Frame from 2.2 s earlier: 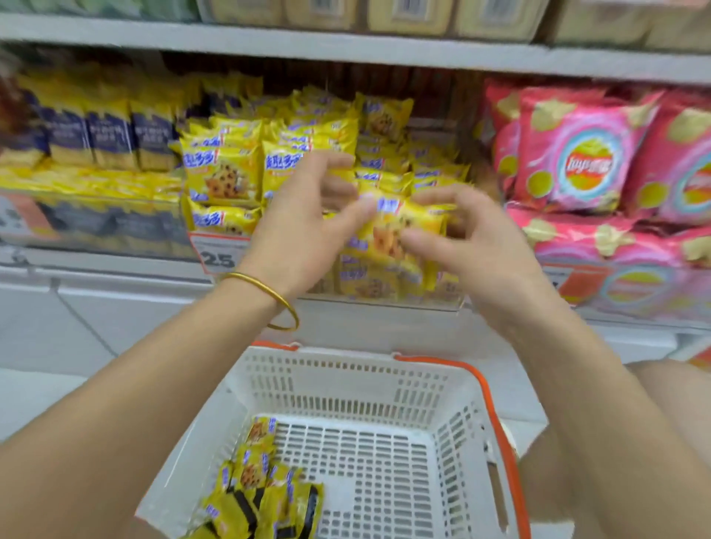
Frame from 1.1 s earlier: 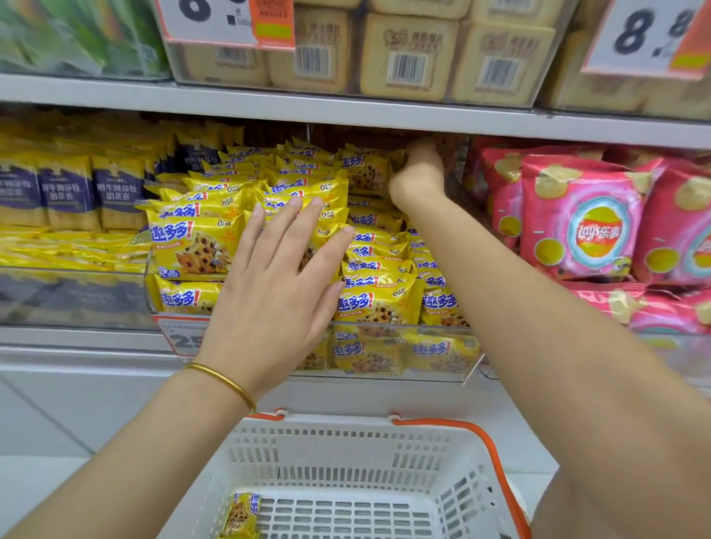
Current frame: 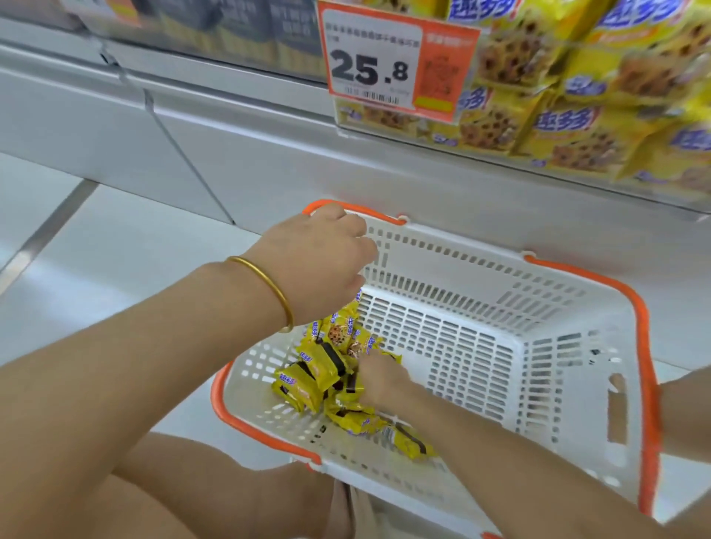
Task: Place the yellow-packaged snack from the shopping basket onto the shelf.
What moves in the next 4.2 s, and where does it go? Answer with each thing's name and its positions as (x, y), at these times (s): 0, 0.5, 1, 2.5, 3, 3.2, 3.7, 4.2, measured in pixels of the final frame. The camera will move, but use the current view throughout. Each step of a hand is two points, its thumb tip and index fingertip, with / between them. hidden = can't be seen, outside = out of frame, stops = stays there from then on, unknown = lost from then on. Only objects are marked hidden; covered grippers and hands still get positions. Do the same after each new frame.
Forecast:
yellow cookie packet: (353, 376) (474, 308) outside outside outside stops
yellow cookie packet: (395, 377) (395, 377) (395, 377) (395, 377) (395, 377) (395, 377) (379, 391) (481, 317)
left hand: (375, 258)/(376, 242) (487, 289)/(487, 258) outside outside (474, 201)/(471, 181) (366, 309)/(351, 296) (339, 309)/(325, 305) (442, 336)/(460, 281)
right hand: (369, 393)/(368, 384) (488, 294)/(469, 307) outside outside (568, 207)/(528, 157) (428, 316)/(405, 304) (384, 388)/(387, 386) (456, 299)/(455, 311)

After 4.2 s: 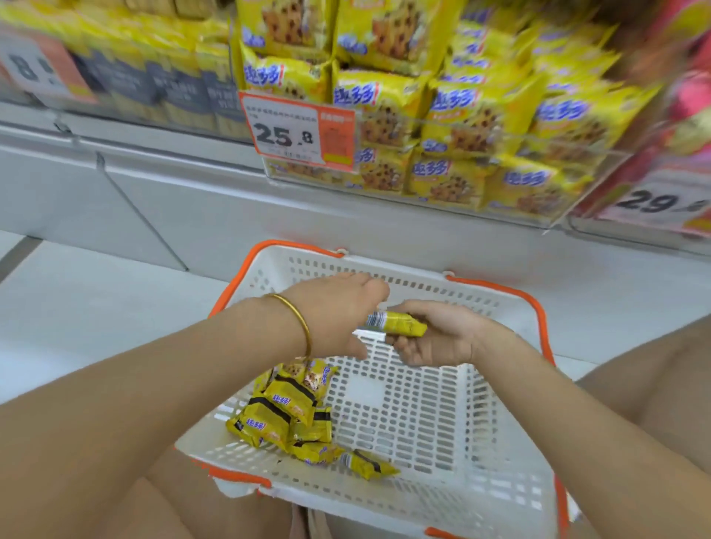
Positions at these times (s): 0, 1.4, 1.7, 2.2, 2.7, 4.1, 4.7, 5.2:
yellow cookie packet: (397, 323) (617, 12) outside outside outside hidden outside outside
yellow cookie packet: (369, 465) hidden hidden hidden hidden (394, 374) (486, 259) (535, 60)
left hand: (370, 345)/(383, 297) (552, 48)/outside (501, 48)/(495, 17) (494, 73)/(474, 59) (485, 80)/(468, 63) (358, 317)/(368, 293) (508, 250)/(474, 205) (541, 63)/outside
right hand: (384, 314)/(384, 324) (557, 78)/outside outside outside outside (383, 350)/(369, 373) (491, 268)/(499, 205) (532, 85)/outside

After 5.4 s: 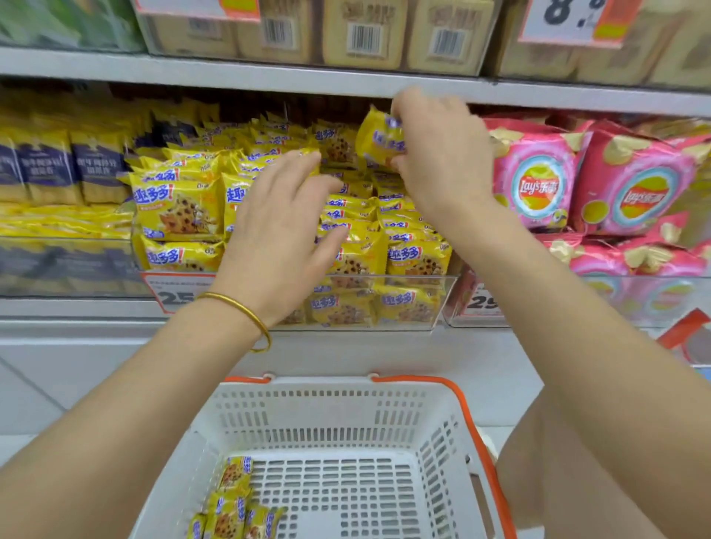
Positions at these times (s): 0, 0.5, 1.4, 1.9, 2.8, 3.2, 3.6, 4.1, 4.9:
yellow cookie packet: (383, 139) (378, 152) (388, 168) (388, 168) (388, 168) hidden hidden hidden hidden
yellow cookie packet: outside outside outside outside (357, 323) (359, 152) (336, 144) (330, 145) hidden
left hand: (342, 226)/(332, 186) (338, 247)/(330, 225) (237, 408)/(234, 393) (201, 439)/(207, 418) (346, 288)/(337, 243) (322, 266)/(318, 239) (307, 256)/(308, 232) (308, 259)/(308, 237) (179, 468)/(184, 442)
right hand: (403, 139)/(401, 103) (409, 148)/(395, 129) (293, 433)/(268, 425) outside (353, 317)/(362, 295) (370, 161)/(385, 131) (358, 141)/(354, 115) (362, 142)/(354, 126) (243, 503)/(238, 471)

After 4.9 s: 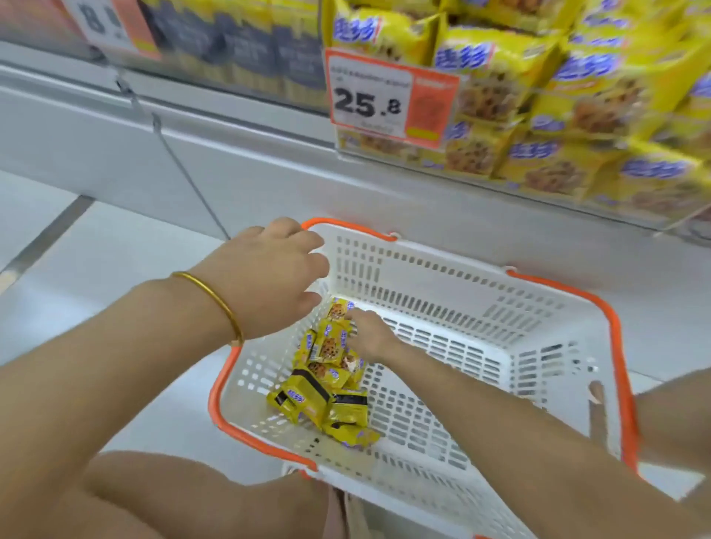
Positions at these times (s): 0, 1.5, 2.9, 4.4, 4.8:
yellow cookie packet: (330, 343) outside hidden outside hidden
yellow cookie packet: (340, 311) (340, 311) (340, 311) outside outside
left hand: (332, 287)/(327, 267) (569, 51)/outside (321, 285)/(308, 272) (635, 46)/outside (578, 66)/(561, 21)
right hand: (349, 336)/(346, 311) outside (362, 337)/(345, 312) outside outside

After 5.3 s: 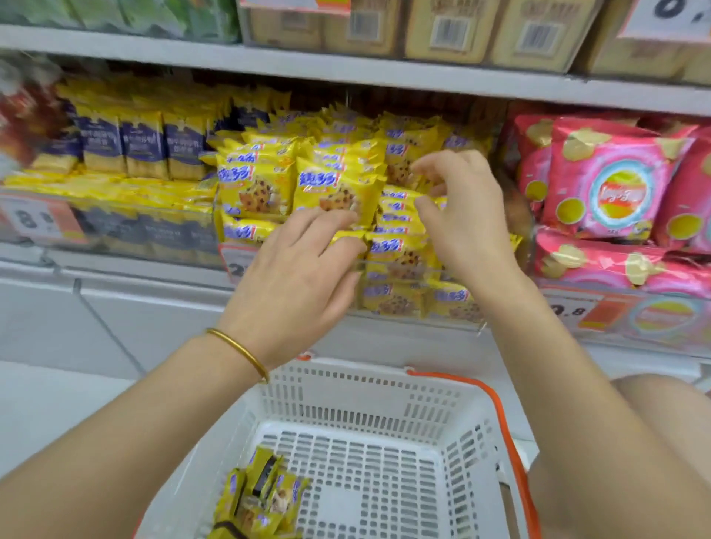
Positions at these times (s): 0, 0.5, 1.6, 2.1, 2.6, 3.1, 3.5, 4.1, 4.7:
yellow cookie packet: (286, 497) (279, 495) (374, 365) (412, 166) (402, 169) (409, 173) stops
yellow cookie packet: (263, 473) (263, 473) (263, 473) (263, 473) (263, 473) (263, 473) (263, 473) (279, 476) (390, 348)
left hand: (350, 269)/(350, 251) (214, 431)/(218, 413) (369, 338)/(361, 335) (368, 247)/(360, 217) (364, 251)/(358, 227) (311, 333)/(304, 323) (229, 420)/(238, 394) (229, 416)/(241, 394) (386, 320)/(374, 313)
right hand: (427, 195)/(412, 162) (288, 495)/(285, 473) (372, 369)/(387, 329) (412, 163)/(418, 135) (399, 179)/(395, 136) (347, 296)/(334, 277) (287, 473)/(271, 456) (282, 490)/(291, 492) (385, 366)/(383, 334)

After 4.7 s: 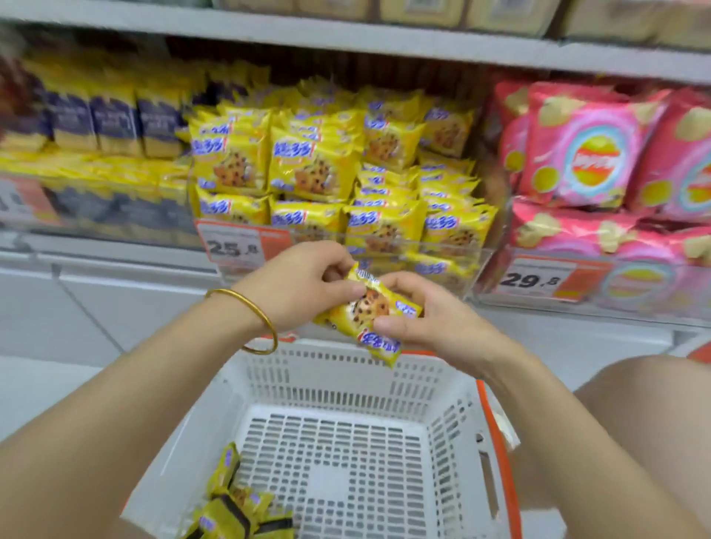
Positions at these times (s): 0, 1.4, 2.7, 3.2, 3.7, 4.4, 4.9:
yellow cookie packet: (370, 312) (429, 115) hidden hidden (449, 112) hidden hidden
yellow cookie packet: (223, 519) hidden (214, 514) (268, 418) (455, 165) (443, 129) (429, 132)
left hand: (368, 287)/(356, 280) (368, 216)/(368, 188) (197, 392)/(200, 385) (261, 378)/(271, 342) (385, 230)/(378, 180) (365, 236)/(374, 199) (366, 239)/(373, 202)
right hand: (365, 330)/(365, 300) (459, 114)/(450, 87) outside/(228, 522) (282, 405)/(266, 407) (442, 182)/(469, 137) (472, 119)/(459, 100) (462, 135)/(452, 114)

